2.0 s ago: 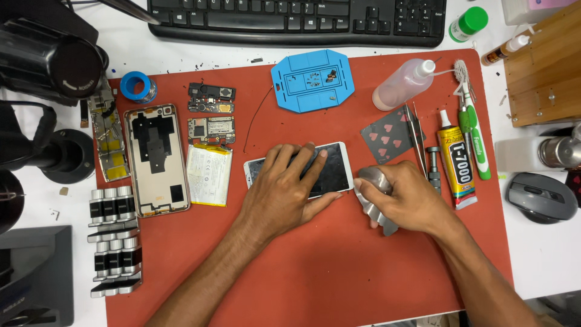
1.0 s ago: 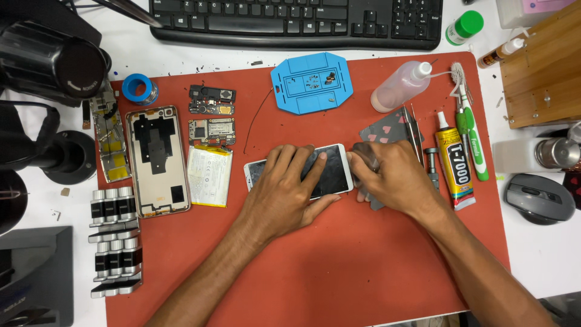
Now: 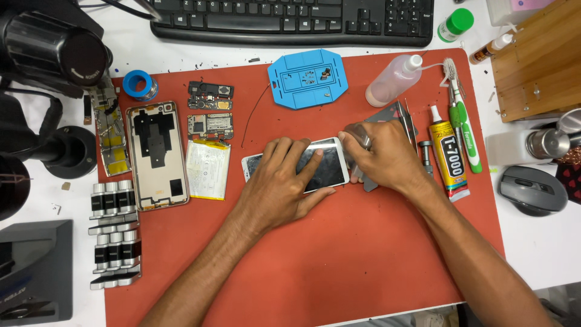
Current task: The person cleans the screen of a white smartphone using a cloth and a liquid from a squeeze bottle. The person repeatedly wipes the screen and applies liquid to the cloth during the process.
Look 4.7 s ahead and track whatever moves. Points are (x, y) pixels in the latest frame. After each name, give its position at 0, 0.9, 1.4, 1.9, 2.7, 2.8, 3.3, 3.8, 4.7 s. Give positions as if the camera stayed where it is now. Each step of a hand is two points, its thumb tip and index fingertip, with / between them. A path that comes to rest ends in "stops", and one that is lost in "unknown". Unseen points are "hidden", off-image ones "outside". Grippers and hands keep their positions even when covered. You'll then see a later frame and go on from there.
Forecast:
white smartphone: (296, 167) (296, 168) (295, 168) (295, 168) (301, 176) (302, 178) (304, 174) (301, 180) (302, 179)
flat metal pry tool: (362, 154) (366, 152) (366, 179) (372, 197) (386, 168) (385, 169) (362, 146) (353, 141) (349, 130)
left hand: (331, 187)/(320, 154) (331, 188)/(321, 154) (331, 186)/(321, 153) (331, 186)/(320, 154) (333, 175)/(306, 142) (335, 172)/(297, 142) (330, 240)/(326, 143) (317, 252)/(323, 143) (322, 244)/(320, 144)
right hand: (343, 132)/(357, 152) (339, 142)/(349, 158) (349, 163)/(351, 172) (355, 177)/(354, 184) (367, 152)/(369, 154) (363, 153)/(367, 157) (344, 130)/(349, 146) (332, 130)/(349, 145) (338, 123)/(351, 137)

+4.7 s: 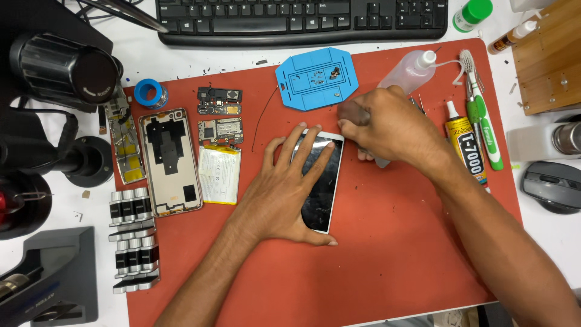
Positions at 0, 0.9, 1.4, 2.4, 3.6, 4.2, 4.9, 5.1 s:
flat metal pry tool: (361, 130) (351, 111) (366, 134) (353, 124) (371, 115) (371, 115) (369, 121) (362, 132)
left hand: (336, 246)/(331, 146) (344, 246)/(331, 144) (347, 242)/(331, 143) (348, 243)/(332, 145) (364, 233)/(323, 137) (351, 233)/(325, 138) (342, 229)/(325, 137) (345, 232)/(320, 138)
right hand: (349, 123)/(363, 138) (345, 128)/(352, 134) (349, 121)/(363, 133) (345, 127)/(359, 129) (350, 113)/(359, 137) (341, 123)/(338, 117) (356, 129)/(341, 123) (341, 113)/(343, 122)

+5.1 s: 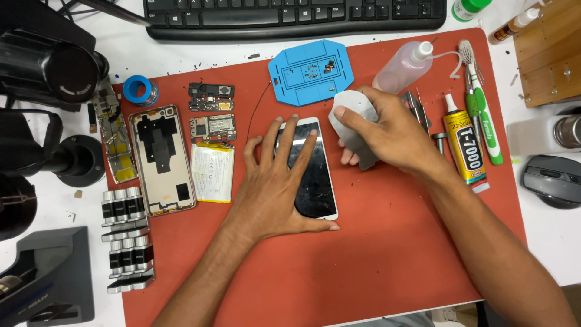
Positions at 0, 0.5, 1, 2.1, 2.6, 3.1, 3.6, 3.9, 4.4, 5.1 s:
flat metal pry tool: (357, 127) (341, 128) (341, 129) (343, 172) (353, 213) (356, 221) (358, 227) (358, 225) (359, 227) (360, 230)
left hand: (340, 229)/(314, 134) (339, 226)/(308, 133) (339, 228)/(308, 132) (338, 222)/(310, 130) (338, 218)/(310, 131) (339, 219)/(309, 130) (344, 229)/(311, 130) (334, 225)/(311, 131) stops
right hand: (335, 108)/(337, 117) (321, 112)/(331, 131) (319, 113)/(329, 128) (330, 168)/(351, 187) (338, 210)/(357, 229) (338, 216)/(350, 237) (341, 213)/(349, 236) (340, 208)/(351, 235) (342, 210)/(352, 239) (341, 214)/(350, 240)

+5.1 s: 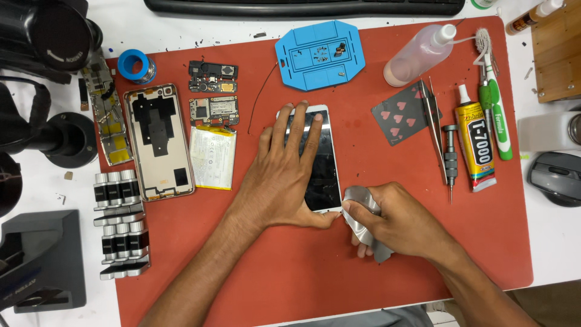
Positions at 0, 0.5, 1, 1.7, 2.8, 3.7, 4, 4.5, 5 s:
flat metal pry tool: (365, 222) (369, 215) (371, 213) (369, 215) (369, 208) stops
left hand: (340, 218)/(320, 119) (334, 211)/(324, 116) (343, 208)/(315, 118) (346, 205)/(314, 121) (340, 213)/(316, 133) (342, 210)/(329, 126) (341, 211)/(328, 126) (347, 224)/(328, 126) (333, 176)/(328, 127)
right hand: (345, 204)/(353, 231) (349, 194)/(359, 223) (351, 188)/(356, 211) (351, 189)/(354, 217) (359, 181)/(357, 200) (348, 191)/(352, 212) (347, 192)/(351, 208) stops

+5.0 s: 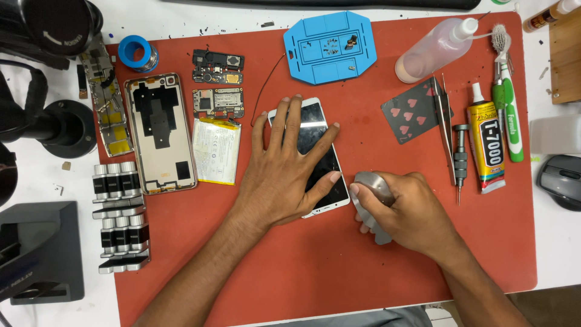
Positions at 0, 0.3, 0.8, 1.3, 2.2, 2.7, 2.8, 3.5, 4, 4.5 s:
flat metal pry tool: (373, 206) (373, 208) (359, 220) (342, 223) (363, 222) (363, 222) (363, 222) (363, 221) (358, 230) (358, 227)
left hand: (342, 174)/(337, 123) (348, 189)/(337, 125) (339, 170)/(331, 127) (335, 164)/(330, 127) (313, 215)/(330, 129) (313, 212)/(330, 129) (316, 207)/(331, 129) (317, 218)/(335, 129) stops
right hand: (356, 188)/(357, 205) (357, 185)/(358, 184) (342, 205)/(345, 203) (323, 210)/(326, 197) (346, 207)/(344, 198) (346, 205)/(344, 198) (347, 205)/(344, 198) (346, 206)/(343, 198) (339, 224)/(328, 209) (340, 219)/(332, 206)

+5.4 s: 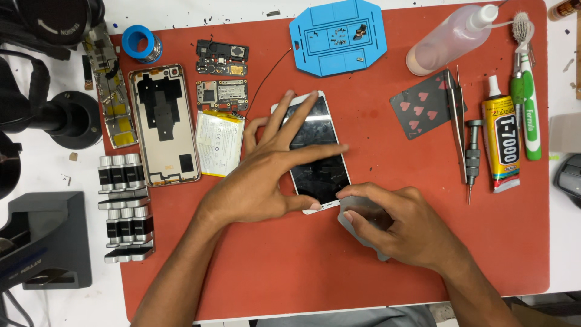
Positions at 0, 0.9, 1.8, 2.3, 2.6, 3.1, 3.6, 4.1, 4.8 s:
flat metal pry tool: (365, 223) (377, 213) (377, 213) (377, 213) (378, 212) (377, 212) (377, 212) (371, 214) (368, 218)
left hand: (318, 208)/(348, 152) (319, 198)/(304, 215) (333, 199)/(314, 219) (331, 199)/(323, 219) (327, 196)/(321, 221) (335, 214)/(332, 221) (331, 202)/(326, 222) (326, 200)/(313, 214) (305, 181)/(298, 191)
right hand: (348, 217)/(340, 201) (361, 203)/(357, 188) (361, 203)/(356, 187) (360, 204)/(356, 188) (361, 203)/(358, 188) (360, 204)/(358, 186) (360, 203)/(356, 186) (358, 205)/(342, 173) (351, 205)/(337, 187)

